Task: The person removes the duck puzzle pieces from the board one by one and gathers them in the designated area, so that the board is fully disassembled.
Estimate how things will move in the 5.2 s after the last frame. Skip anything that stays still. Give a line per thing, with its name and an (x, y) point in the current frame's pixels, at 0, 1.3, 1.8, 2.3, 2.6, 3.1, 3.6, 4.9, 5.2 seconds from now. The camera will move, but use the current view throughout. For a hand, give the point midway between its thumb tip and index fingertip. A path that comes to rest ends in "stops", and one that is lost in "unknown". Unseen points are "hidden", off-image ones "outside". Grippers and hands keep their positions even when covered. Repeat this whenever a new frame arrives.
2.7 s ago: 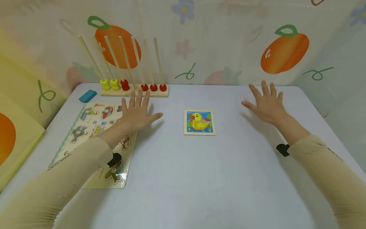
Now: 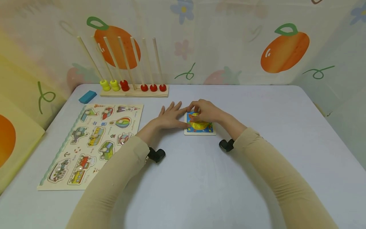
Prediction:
blue puzzle piece with orange duck beak: (191, 116) (191, 116) (191, 115) (192, 114) (192, 114) (201, 106) (217, 102) (226, 104) (227, 105)
right hand: (186, 116) (186, 115) (186, 115) (187, 112) (188, 111) (196, 104) (212, 100) (224, 103) (224, 104)

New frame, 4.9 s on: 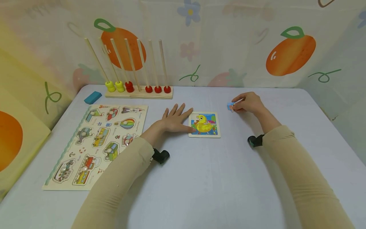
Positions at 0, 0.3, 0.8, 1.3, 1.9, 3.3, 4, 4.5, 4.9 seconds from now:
right hand: (228, 105) (229, 106) (229, 101) (217, 101) (200, 113) (196, 119) (196, 118) (198, 115) (199, 116)

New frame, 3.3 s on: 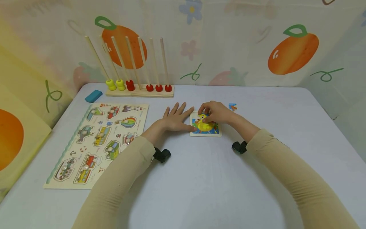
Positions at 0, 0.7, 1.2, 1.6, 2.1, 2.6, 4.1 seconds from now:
puzzle piece with yellow duck head: (204, 117) (204, 116) (204, 115) (204, 115) (204, 115) (204, 116) (213, 107)
right hand: (197, 118) (197, 117) (199, 114) (200, 115) (201, 114) (201, 113) (211, 104)

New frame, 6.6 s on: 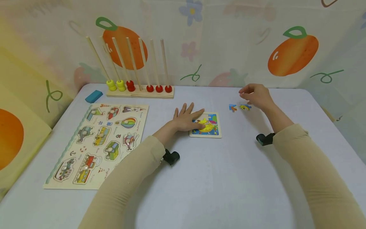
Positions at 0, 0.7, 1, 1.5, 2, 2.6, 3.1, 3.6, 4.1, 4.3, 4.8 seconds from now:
blue, green and pink corner puzzle piece: (213, 118) (213, 118) (213, 118) (212, 119) (213, 118) (214, 117) (213, 117) (213, 116) (213, 116) (214, 113) (223, 106)
right hand: (236, 95) (213, 110) (208, 117) (208, 122) (208, 122) (208, 120) (208, 117) (208, 116) (208, 115) (210, 112) (219, 104)

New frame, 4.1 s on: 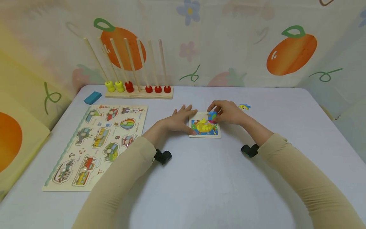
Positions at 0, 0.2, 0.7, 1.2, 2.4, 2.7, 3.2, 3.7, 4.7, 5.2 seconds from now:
blue, green and pink corner puzzle piece: (212, 116) (213, 114) (222, 106) (239, 103) (257, 107) stops
right hand: (208, 115) (209, 112) (218, 104) (234, 100) (254, 105) (255, 106) (253, 101) (220, 104) (195, 122) (195, 124)

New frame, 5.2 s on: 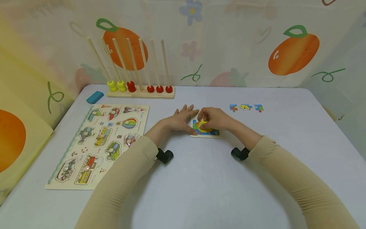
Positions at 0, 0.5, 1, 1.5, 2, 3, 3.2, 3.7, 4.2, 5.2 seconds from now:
blue and yellow duck chest puzzle piece: (197, 125) (197, 125) (197, 125) (197, 124) (197, 123) (198, 121) (198, 121) (200, 119) (210, 114) (234, 106)
right hand: (196, 124) (197, 124) (197, 124) (197, 123) (197, 122) (196, 120) (196, 120) (198, 116) (207, 112) (231, 104)

